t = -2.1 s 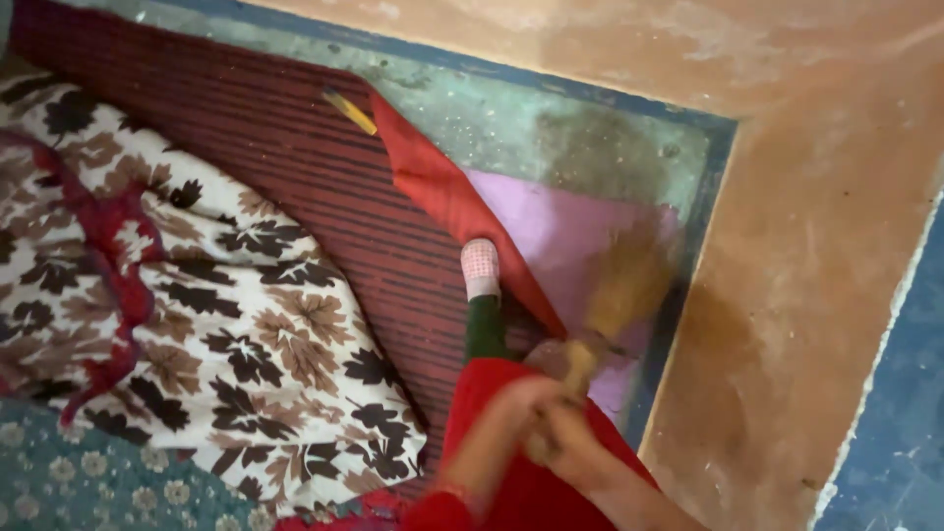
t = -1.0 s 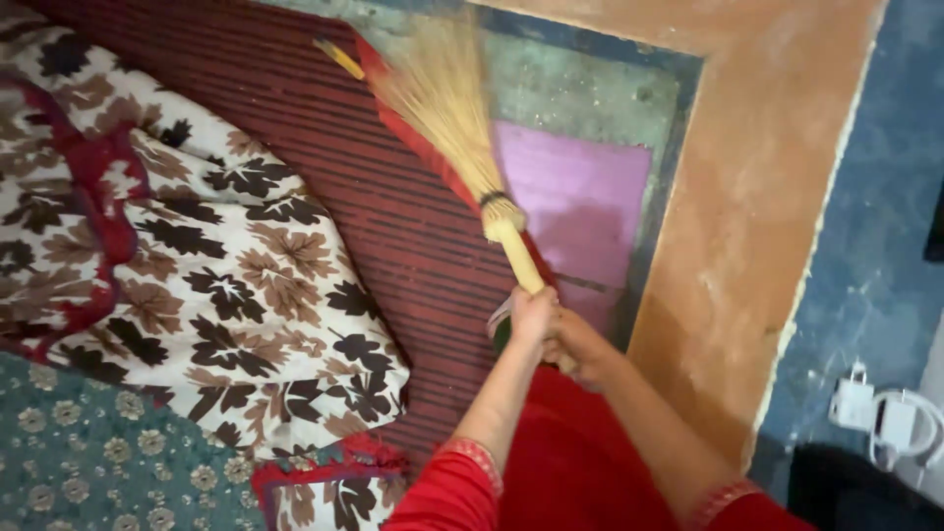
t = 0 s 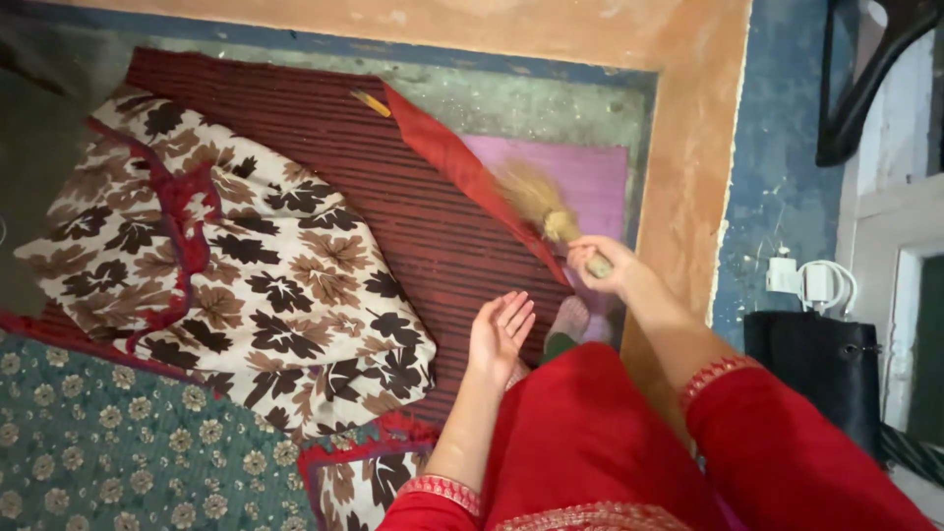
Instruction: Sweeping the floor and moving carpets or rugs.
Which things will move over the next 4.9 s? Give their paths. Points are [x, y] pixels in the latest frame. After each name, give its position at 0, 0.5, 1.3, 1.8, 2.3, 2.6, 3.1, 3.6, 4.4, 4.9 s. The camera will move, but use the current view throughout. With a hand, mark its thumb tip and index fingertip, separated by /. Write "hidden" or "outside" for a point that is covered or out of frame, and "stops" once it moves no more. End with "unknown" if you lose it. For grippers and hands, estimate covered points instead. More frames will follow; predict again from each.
straw hand broom: [552, 218] [588, 197] [580, 75] [575, 50] [621, 41] [550, 52] outside outside [393, 92] [428, 197]
left hand: [501, 304]/[517, 296] [496, 261]/[517, 252] [544, 148]/[556, 144] [556, 103]/[566, 101] [545, 89]/[553, 86] [521, 72]/[530, 66] [493, 63]/[499, 60] [501, 64]/[504, 60] [481, 61]/[483, 73] [486, 164]/[488, 171]
right hand: [577, 249]/[587, 250] [611, 271]/[620, 274] [640, 143]/[645, 145] [587, 75]/[596, 72] [649, 64]/[657, 64] [537, 53]/[543, 51] [543, 1]/outside outside [508, 71]/[485, 72] [464, 122]/[449, 128]

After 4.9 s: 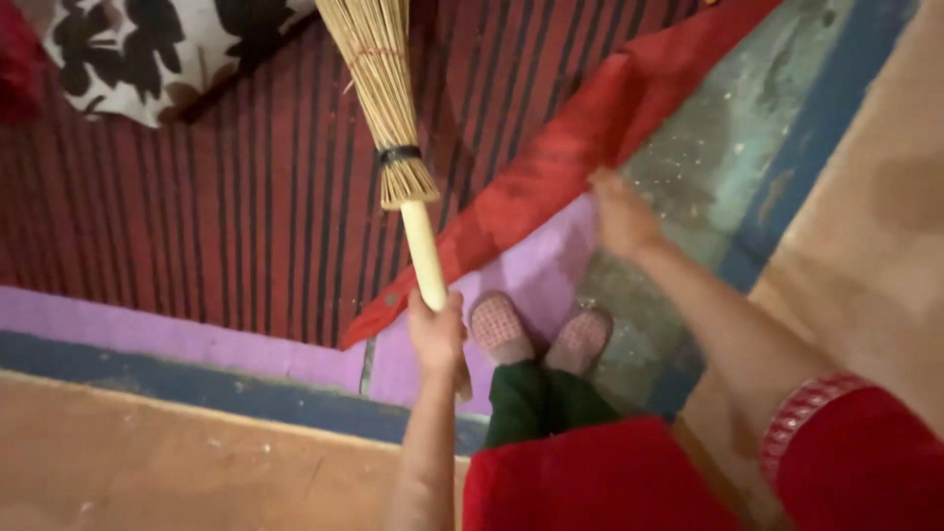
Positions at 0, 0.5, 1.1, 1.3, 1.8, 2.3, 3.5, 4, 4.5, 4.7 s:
straw hand broom: [394, 140] [434, 150] [307, 120] [241, 117] outside [888, 295] hidden outside hidden hidden
red and black striped rug: [339, 199] [355, 181] [360, 93] outside stops
left hand: [455, 292]/[443, 292] [504, 280]/[499, 284] [461, 330]/[452, 334] [436, 343]/[431, 343] [633, 488]/[604, 438] [751, 429]/[771, 449] outside outside outside outside
right hand: [596, 214]/[592, 175] [563, 116]/[608, 74] [418, 210]/[408, 166] [442, 294]/[450, 289] outside/[645, 493] [730, 439]/[716, 447] unknown

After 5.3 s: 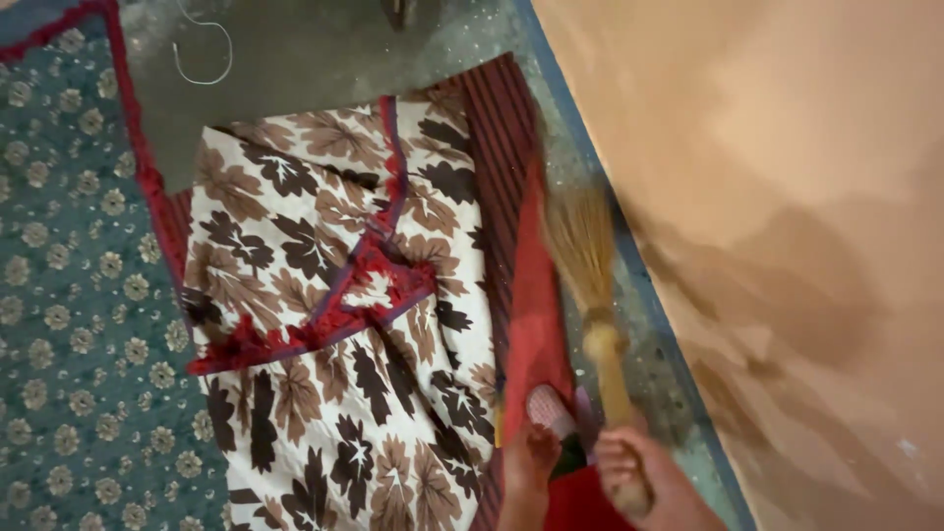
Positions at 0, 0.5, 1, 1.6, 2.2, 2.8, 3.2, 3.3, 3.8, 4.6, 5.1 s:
straw hand broom: [596, 302] [532, 130] [681, 135] [748, 166] [620, 150] outside [535, 118] [534, 119] outside outside [526, 150]
left hand: [527, 423]/[535, 429] [503, 394]/[514, 395] [566, 316]/[578, 316] [552, 253]/[562, 260] [583, 193]/[613, 206] [456, 109]/[484, 117] [451, 137]/[472, 140] [453, 136]/[469, 140] [443, 124]/[454, 125] [457, 117]/[468, 119] [470, 140]/[484, 145]
right hand: [609, 424]/[625, 435] [593, 268]/[599, 272] [790, 263]/[805, 268] [838, 160]/[851, 168] [618, 158]/[622, 161] [564, 51]/[559, 62] [516, 163]/[521, 173] [503, 134]/[501, 140] outside outside [506, 194]/[516, 203]

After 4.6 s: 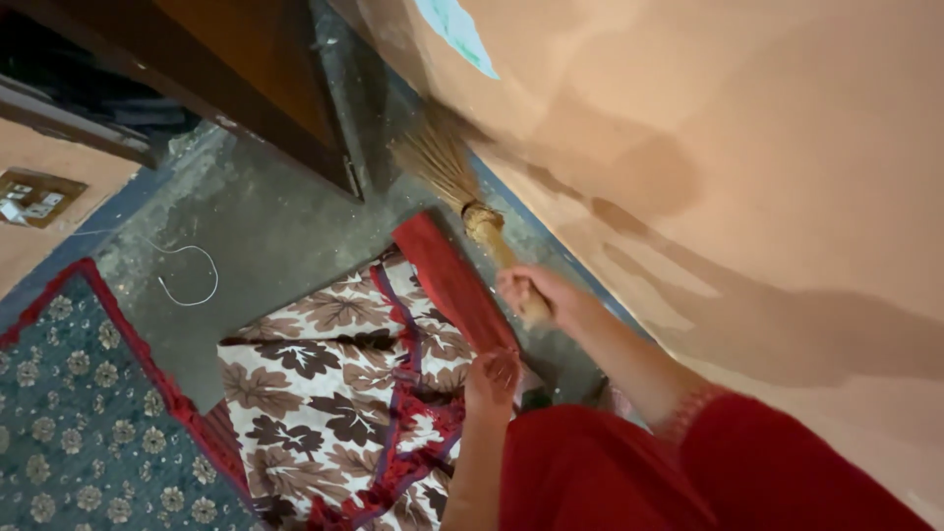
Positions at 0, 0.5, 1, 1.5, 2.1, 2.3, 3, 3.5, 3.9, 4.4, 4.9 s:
straw hand broom: [470, 209] [553, 361] [558, 361] outside [619, 507] [606, 475] outside outside outside outside outside
left hand: [489, 356]/[498, 352] [505, 367]/[517, 366] [547, 427]/[560, 435] outside [618, 516]/[618, 526] [617, 508]/[615, 520] [566, 514]/[563, 524] outside outside outside [470, 524]/outside
right hand: [504, 276]/[512, 284] [552, 404]/[563, 410] [584, 461]/[589, 473] outside outside outside outside outside outside outside outside

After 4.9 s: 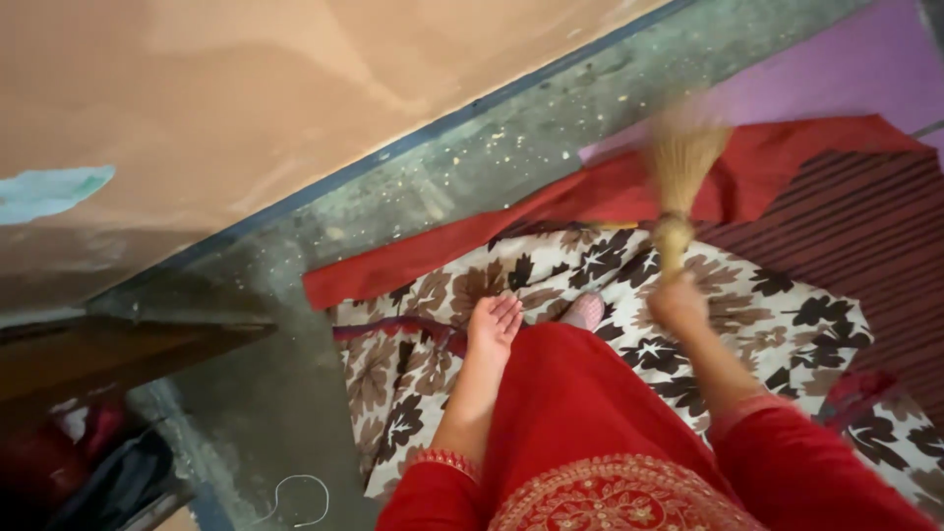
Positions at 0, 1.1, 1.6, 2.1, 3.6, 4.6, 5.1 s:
straw hand broom: [677, 199] [603, 230] [431, 324] [666, 212] [689, 193] outside outside
left hand: [494, 297]/[504, 298] [457, 327]/[462, 331] [472, 307]/[477, 313] [475, 310]/[480, 315] [701, 200]/[704, 208] [925, 169]/[922, 179] outside
right hand: [661, 290]/[696, 272] [582, 316]/[592, 319] [585, 400]/[577, 369] [627, 303]/[646, 306] [798, 283]/[788, 270] outside outside

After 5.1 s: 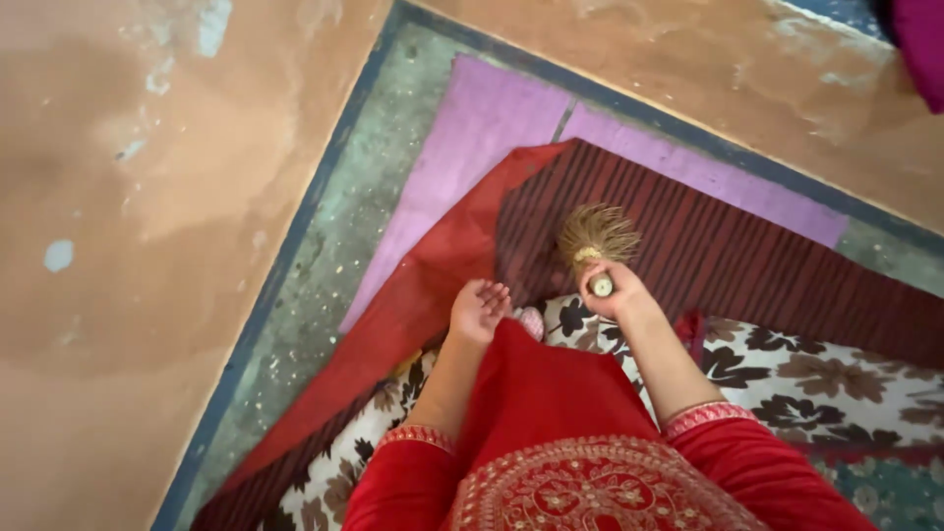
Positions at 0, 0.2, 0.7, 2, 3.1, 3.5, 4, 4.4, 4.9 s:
straw hand broom: [594, 248] [597, 245] [586, 231] [511, 188] [458, 287] [505, 174] [446, 254] [467, 182] [451, 232]
left hand: [480, 284]/[486, 288] [469, 297]/[473, 300] [436, 293]/[443, 294] [402, 234]/[409, 235] [435, 327]/[443, 327] [425, 317]/[433, 316] [430, 324]/[437, 326] [397, 361]/[405, 360] [408, 327]/[415, 326]
right hand: [588, 261]/[593, 264] [580, 247]/[584, 249] [546, 231]/[551, 231] [541, 262]/[546, 262] [576, 292]/[558, 280] [560, 244]/[562, 238] [571, 268]/[556, 253] [491, 258]/[498, 258] [557, 266]/[549, 253]

